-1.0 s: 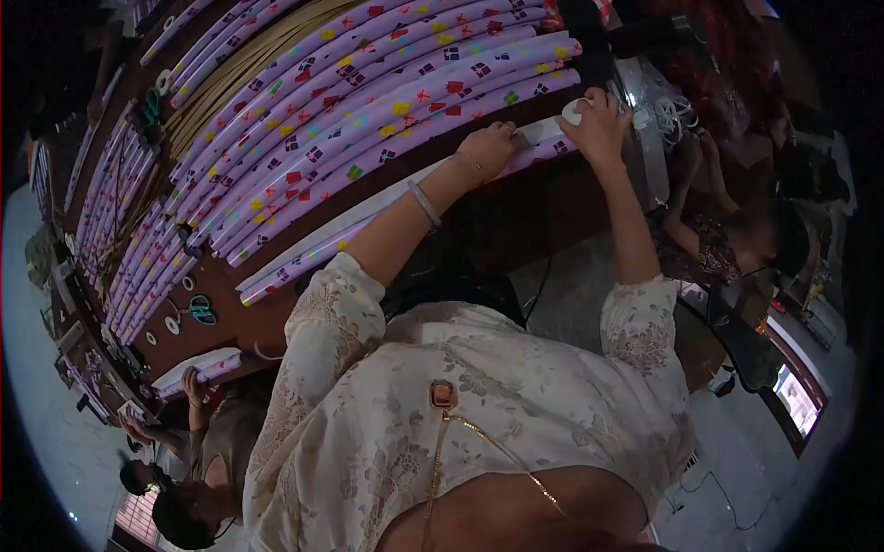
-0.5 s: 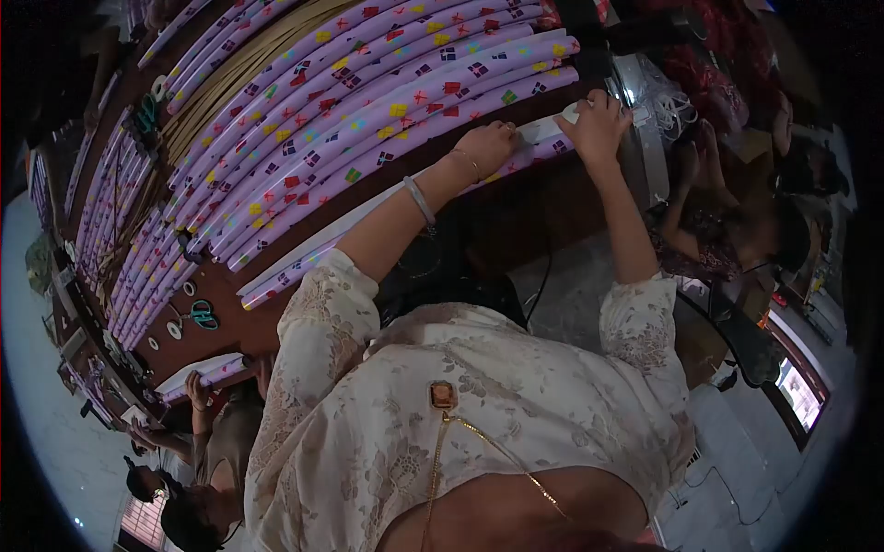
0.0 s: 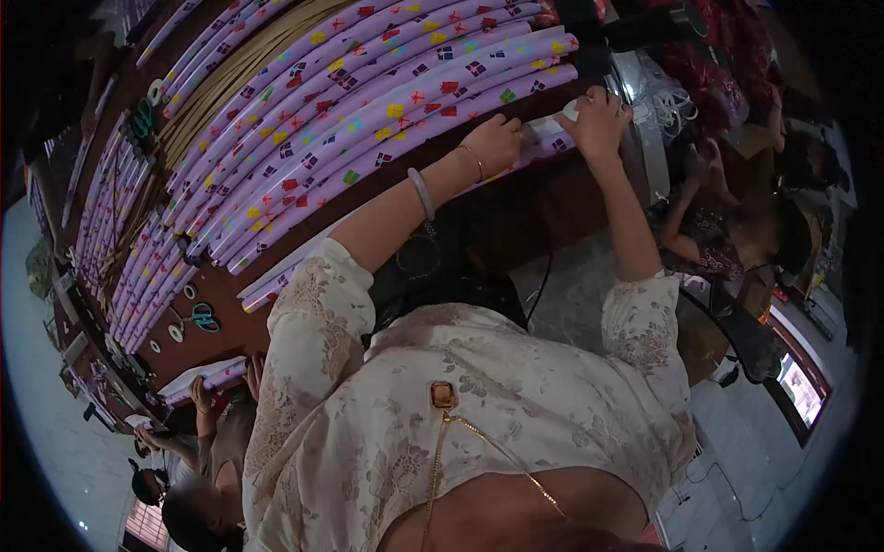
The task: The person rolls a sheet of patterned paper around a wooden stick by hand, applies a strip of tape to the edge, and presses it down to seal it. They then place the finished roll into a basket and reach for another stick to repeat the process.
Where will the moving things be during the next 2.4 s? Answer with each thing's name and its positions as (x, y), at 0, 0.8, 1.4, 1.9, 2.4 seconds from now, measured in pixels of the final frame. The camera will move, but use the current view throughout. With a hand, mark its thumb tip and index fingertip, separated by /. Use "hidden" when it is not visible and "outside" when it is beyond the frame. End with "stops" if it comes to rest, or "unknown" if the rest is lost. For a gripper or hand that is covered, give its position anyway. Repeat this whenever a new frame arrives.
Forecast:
white tape roll: (575, 110) (579, 109) (587, 113) (587, 113) (600, 121)
left hand: (505, 149)/(515, 139) (522, 143)/(526, 134) (521, 142)/(533, 125) (531, 133)/(540, 121) (565, 120)/(562, 115)
right hand: (561, 118)/(581, 108) (562, 117)/(588, 104) (583, 112)/(604, 105) (581, 112)/(602, 106) (590, 127)/(605, 123)

